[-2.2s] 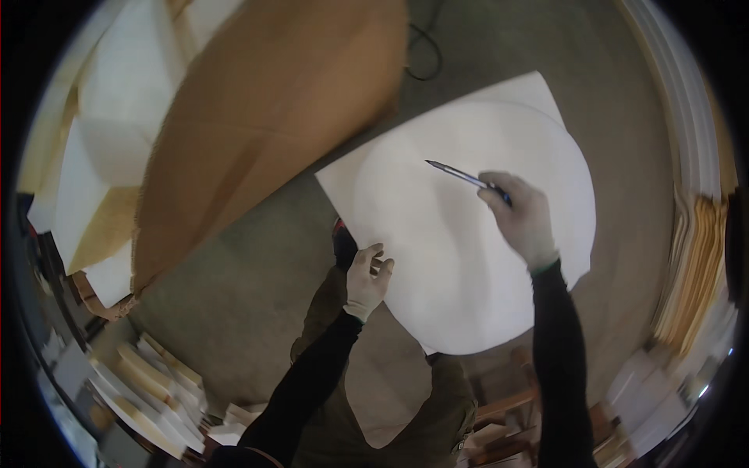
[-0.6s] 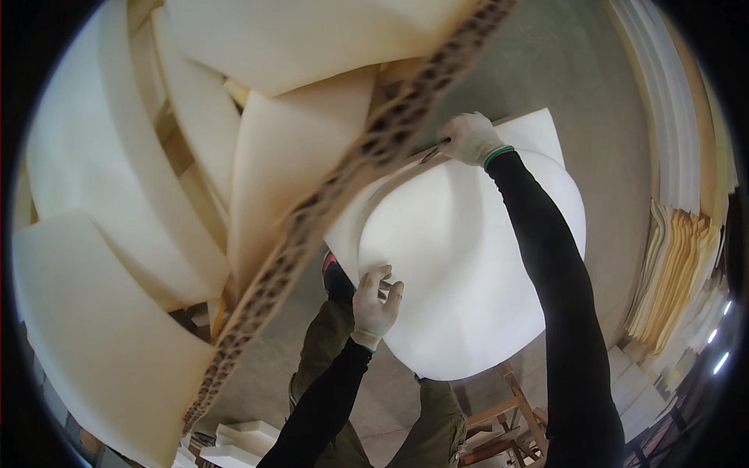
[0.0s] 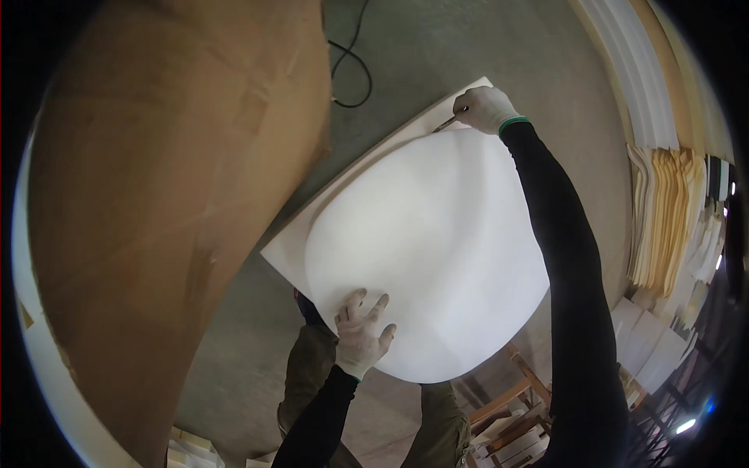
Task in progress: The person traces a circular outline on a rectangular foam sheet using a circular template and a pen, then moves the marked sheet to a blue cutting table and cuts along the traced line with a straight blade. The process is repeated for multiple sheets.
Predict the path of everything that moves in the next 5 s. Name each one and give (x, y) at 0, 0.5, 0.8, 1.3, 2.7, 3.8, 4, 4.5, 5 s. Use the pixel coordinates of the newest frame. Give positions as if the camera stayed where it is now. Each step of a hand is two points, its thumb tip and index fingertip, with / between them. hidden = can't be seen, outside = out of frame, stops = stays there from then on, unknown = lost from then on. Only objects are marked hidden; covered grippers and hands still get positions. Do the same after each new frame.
blue and silver pen: (452, 119) (507, 125) (527, 138) (552, 178) (525, 293) (460, 350) (454, 357) (430, 362) (398, 376)
left hand: (392, 328)/(385, 298) (385, 324)/(378, 295) (382, 321)/(375, 293) (374, 314)/(368, 288) (359, 336)/(341, 311) (228, 449)/(199, 429) (220, 464)/(194, 449) (229, 467)/(202, 449) (218, 448)/(203, 423)
right hand: (463, 113)/(459, 112) (510, 126)/(508, 124) (528, 142)/(526, 140) (550, 181)/(548, 178) (527, 296)/(524, 293) (458, 358)/(456, 354) (450, 366)/(447, 362) (423, 370)/(422, 367) (396, 380)/(394, 377)

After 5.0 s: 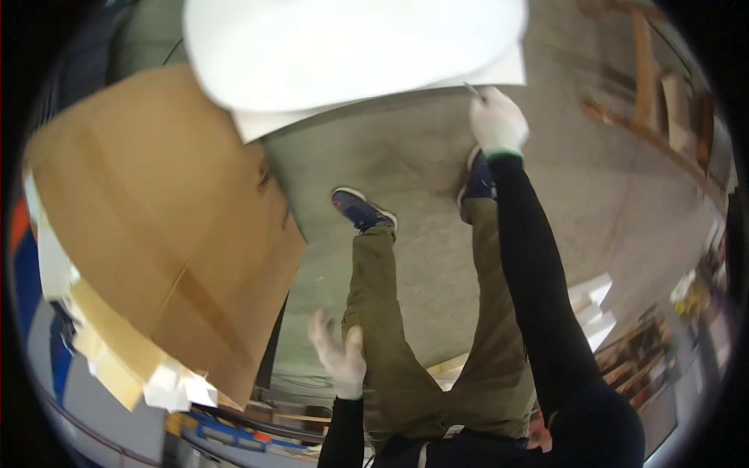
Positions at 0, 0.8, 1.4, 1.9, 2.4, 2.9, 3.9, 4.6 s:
blue and silver pen: (476, 94) (245, 115) (241, 101) (270, 110) (325, 109) (403, 95) (499, 50) (607, 161)
round white foam template: (351, 29) (351, 29) (351, 29) (351, 29) (351, 29) (351, 29) (351, 29) (338, 2)
left hand: (358, 331)/(322, 310) (323, 304)/(342, 275) (317, 304)/(333, 275) (321, 303)/(337, 274) (331, 303)/(349, 273) (348, 298)/(364, 270) unknown
right hand: (477, 99)/(479, 101) (252, 124)/(259, 119) (244, 109)/(251, 106) (274, 119)/(281, 115) (330, 114)/(336, 110) (409, 98)/(412, 98) (516, 50)/(510, 50) (618, 185)/(610, 173)

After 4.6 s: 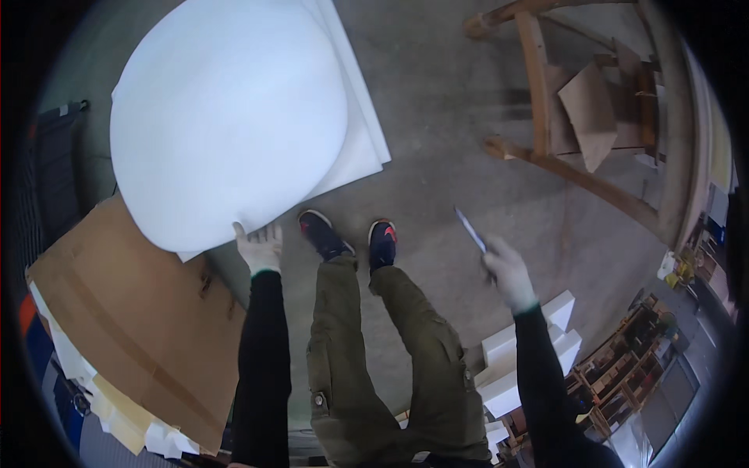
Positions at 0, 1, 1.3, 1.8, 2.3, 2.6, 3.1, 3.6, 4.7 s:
blue and silver pen: (474, 234) hidden (620, 79) (649, 66) (621, 62) (591, 50) (540, 83) hidden hidden
round white foam template: (228, 121) (229, 41) (529, 80) (509, 70) (531, 91) (516, 94) (477, 33) (480, 52) (559, 50)
rectangular white foam sheet: (242, 123) (242, 123) (242, 123) (252, 133) (191, 122) (117, 343) outside (522, 417) hidden
left hand: (233, 225)/(252, 222) (341, 142)/(266, 174) (590, 169)/(542, 141) (283, 200)/(298, 197) (183, 187)/(184, 185) unknown

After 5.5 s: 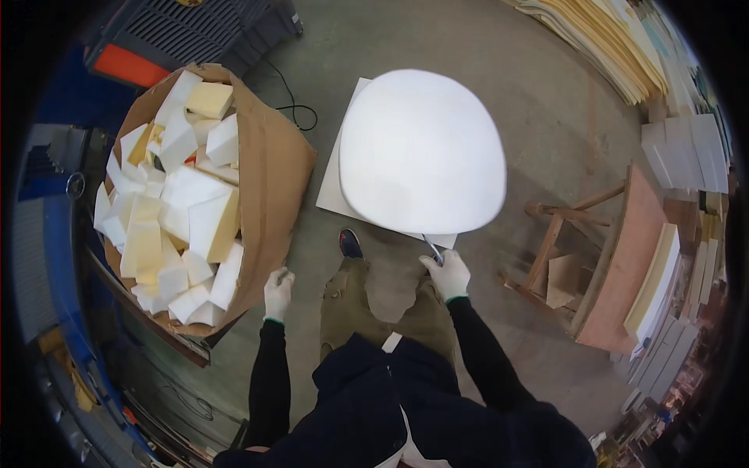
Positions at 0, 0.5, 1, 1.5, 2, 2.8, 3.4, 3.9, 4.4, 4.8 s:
blue and silver pen: (435, 250) (494, 214) (503, 198) (483, 220) (492, 219) (464, 242) (479, 232) (427, 175) (328, 174) (327, 182)
round white foam template: (421, 152) (406, 161) (394, 165) (402, 162) (404, 163) (406, 170) (401, 162) stops
left hand: (291, 277)/(287, 269) (333, 213)/(333, 216) (342, 210)/(339, 206) (349, 191)/(347, 195) (349, 197)/(349, 198) (355, 208)/(350, 216) (363, 216)/(359, 220) (408, 225)/(406, 225) (410, 199)/(410, 199) (405, 194)/(403, 192)
right hand: (431, 255)/(446, 258) (485, 214)/(486, 220) (490, 200)/(489, 203) (477, 221)/(477, 225) (482, 217)/(480, 219) (456, 239)/(451, 242) (470, 234)/(466, 235) (433, 183)/(433, 181) (331, 170)/(329, 169) (325, 178)/(325, 178)

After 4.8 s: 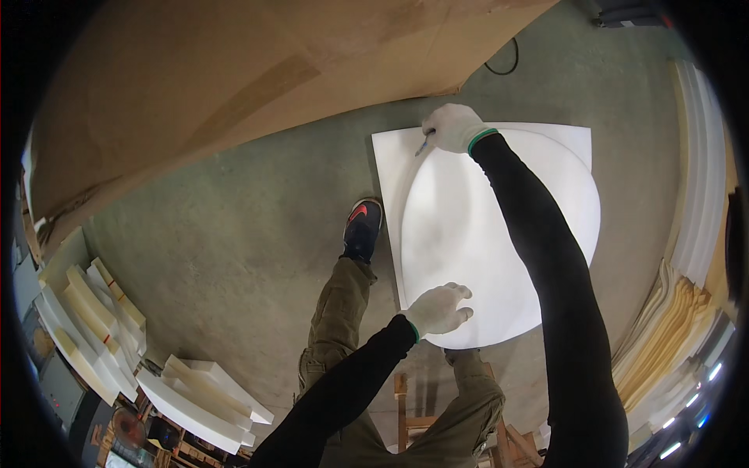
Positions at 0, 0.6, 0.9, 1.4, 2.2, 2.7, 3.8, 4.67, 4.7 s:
blue and silver pen: (425, 143) (400, 192) (400, 192) (419, 149) (518, 125) (570, 150) (596, 239) (553, 304) (550, 306)
left hand: (468, 312)/(465, 296) (471, 308)/(469, 289) (471, 306)/(469, 287) (469, 309)/(467, 289) (462, 312)/(460, 293) (458, 313)/(455, 296) (445, 315)/(440, 298) (434, 311)/(433, 294) (434, 311)/(433, 293)
right hand: (432, 138)/(430, 135) (404, 181)/(403, 180) (404, 180)/(403, 179) (426, 140)/(425, 140) (530, 124)/(526, 122) (576, 152)/(574, 149) (593, 241)/(593, 237) (552, 305)/(551, 302) (549, 307)/(548, 304)

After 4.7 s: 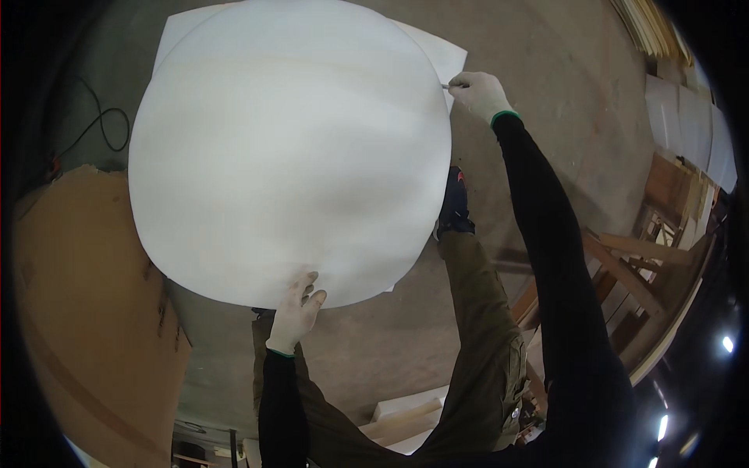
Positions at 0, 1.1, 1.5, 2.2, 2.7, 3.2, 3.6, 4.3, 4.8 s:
blue and silver pen: (454, 85) (455, 160) (444, 194) (417, 250) (378, 279) (259, 312) (246, 285) (334, 290) (388, 274)
left hand: (320, 293)/(313, 274) (342, 322)/(332, 303) (355, 361)/(345, 345) (326, 379)/(322, 365) (311, 382)/(309, 369) (309, 387)/(303, 372) (310, 388)/(302, 372) (320, 383)/(313, 368) (324, 380)/(320, 366)
right hand: (452, 88)/(451, 86) (461, 166)/(456, 163) (451, 201)/(447, 199) (417, 260)/(415, 253) (377, 287)/(379, 280) (266, 319)/(269, 314) (250, 292)/(256, 286) (339, 294)/(342, 289) (396, 278)/(397, 272)

